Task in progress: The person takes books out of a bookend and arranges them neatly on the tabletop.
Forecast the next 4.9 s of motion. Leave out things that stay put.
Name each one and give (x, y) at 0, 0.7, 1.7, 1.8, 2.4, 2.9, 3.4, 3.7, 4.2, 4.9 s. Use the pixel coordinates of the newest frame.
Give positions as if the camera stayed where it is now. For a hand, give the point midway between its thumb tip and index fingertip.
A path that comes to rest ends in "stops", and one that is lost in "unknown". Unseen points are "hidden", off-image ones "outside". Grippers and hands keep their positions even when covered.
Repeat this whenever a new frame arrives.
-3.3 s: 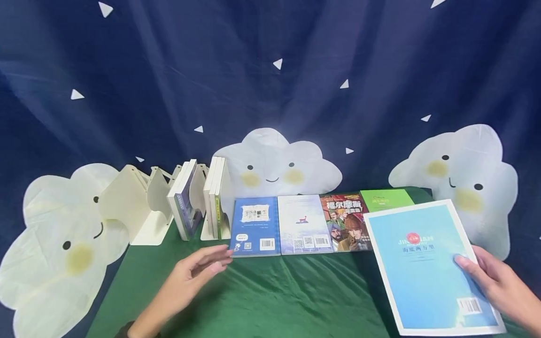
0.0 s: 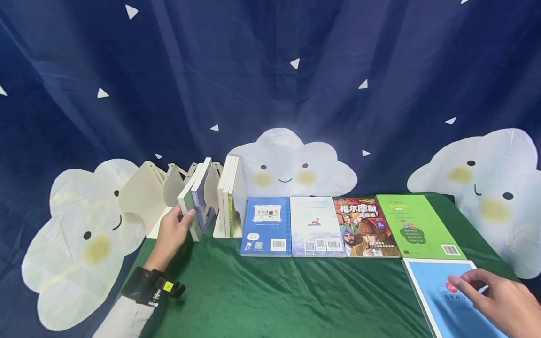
pale green book: (191, 202) (178, 206) (192, 243) (202, 248) (266, 278) (294, 293) (320, 293) (350, 288) (389, 295) (390, 302)
left hand: (191, 208) (170, 219) (169, 245) (180, 248) (240, 269) (268, 281) (276, 272) (255, 254) (210, 226) (182, 202)
right hand: (460, 283) (429, 274) (383, 262) (375, 263) (328, 279) (318, 290) (345, 286) (372, 276) (405, 278) (406, 296)

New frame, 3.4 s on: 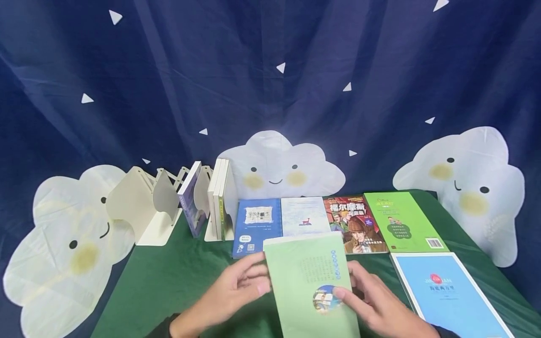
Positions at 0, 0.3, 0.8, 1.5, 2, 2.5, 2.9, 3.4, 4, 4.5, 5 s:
pale green book: (311, 289) (340, 283) (377, 288) (379, 295) stops
purple and white illustrated book: (191, 199) (191, 199) (191, 199) (191, 199) (194, 196) (192, 195) (190, 195) (186, 199) (171, 209) (160, 221) (206, 238)
left hand: (268, 271) (247, 254) (201, 229) (173, 206) (185, 205) (191, 204) (187, 208) (180, 215) (154, 231) (142, 245) (195, 254)
right hand: (335, 282) (361, 271) (393, 271) (395, 289) (402, 295) (404, 299) (400, 301) (392, 285) (365, 268) (350, 264) (326, 265)

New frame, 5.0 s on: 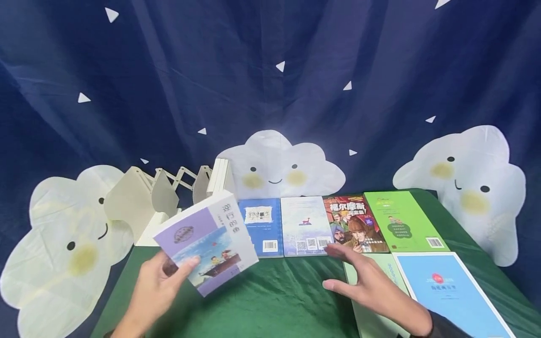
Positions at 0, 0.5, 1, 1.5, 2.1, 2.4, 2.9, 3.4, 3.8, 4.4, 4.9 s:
purple and white illustrated book: (208, 245) (257, 271) (275, 280) (287, 286) (325, 285) (331, 291) (330, 295) (326, 295) stops
pink book: (213, 182) (213, 182) (213, 182) (213, 182) (213, 182) (213, 182) (213, 182) (213, 182) (213, 182) (213, 182) (212, 198)
left hand: (195, 256) (242, 275) (261, 283) (267, 278) (221, 239) (204, 224) (203, 217) (203, 212) (205, 210) (216, 208) (217, 209)
right hand: (327, 265) (303, 275) (303, 284) (315, 280) (348, 287) (353, 296) (350, 298) (350, 298) (350, 303) (352, 310) (348, 307)

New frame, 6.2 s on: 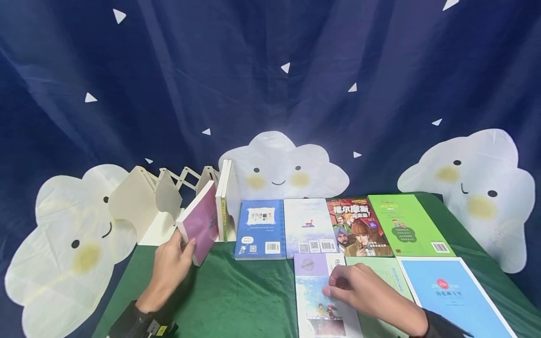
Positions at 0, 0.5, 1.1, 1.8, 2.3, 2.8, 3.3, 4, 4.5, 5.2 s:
pink book: (200, 223) (180, 239) (211, 262) (243, 277) (246, 288) (255, 298) (262, 300) stops
left hand: (189, 241) (165, 258) (188, 272) (219, 278) (217, 259) (221, 253) (215, 240) (211, 221) (220, 208) (227, 210)
right hand: (328, 292) (311, 272) (288, 259) (259, 269) (263, 272) (266, 284) (275, 291) (287, 299) (291, 296) (317, 275)

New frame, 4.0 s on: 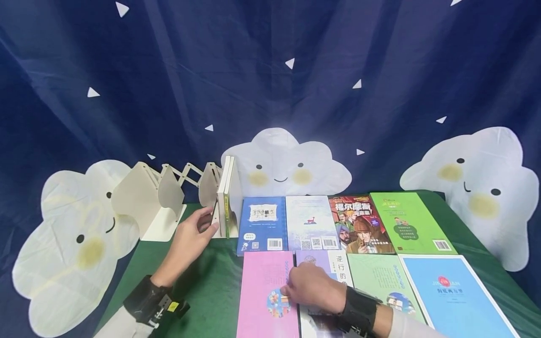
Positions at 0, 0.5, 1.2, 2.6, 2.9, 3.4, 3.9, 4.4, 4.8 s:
red book: (223, 195) (223, 195) (224, 197) (199, 227) (195, 237) (210, 262) (210, 270) (196, 281) (201, 286)
left hand: (214, 217) (223, 204) (229, 207) (189, 239) (181, 246) (188, 262) (186, 261) (156, 239) (161, 238)
right hand: (289, 295) (294, 293) (320, 272) (285, 248) (268, 242) (243, 255) (234, 258) (221, 268) (222, 275)

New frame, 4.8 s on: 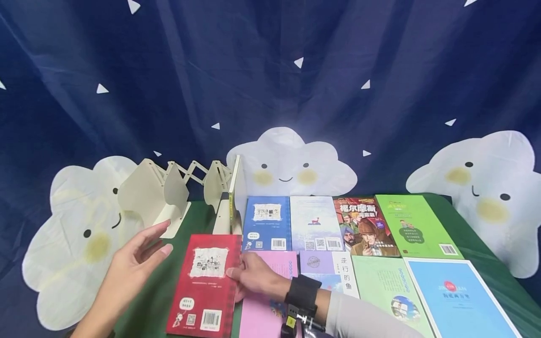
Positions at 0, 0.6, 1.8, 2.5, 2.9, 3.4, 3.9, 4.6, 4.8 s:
red book: (205, 284) (210, 294) (210, 296) stops
lime green and yellow book: (233, 194) (233, 194) (233, 194) (233, 190) (226, 196) (214, 206) (205, 225) (165, 247) (154, 263)
left hand: (167, 235) (188, 233) (229, 205) (231, 203) (223, 208) (201, 215) (185, 227) (139, 234) (130, 248)
right hand: (226, 274) (237, 287) (236, 301) (248, 301) (255, 291) (247, 240) (226, 214) (190, 251) (181, 264)

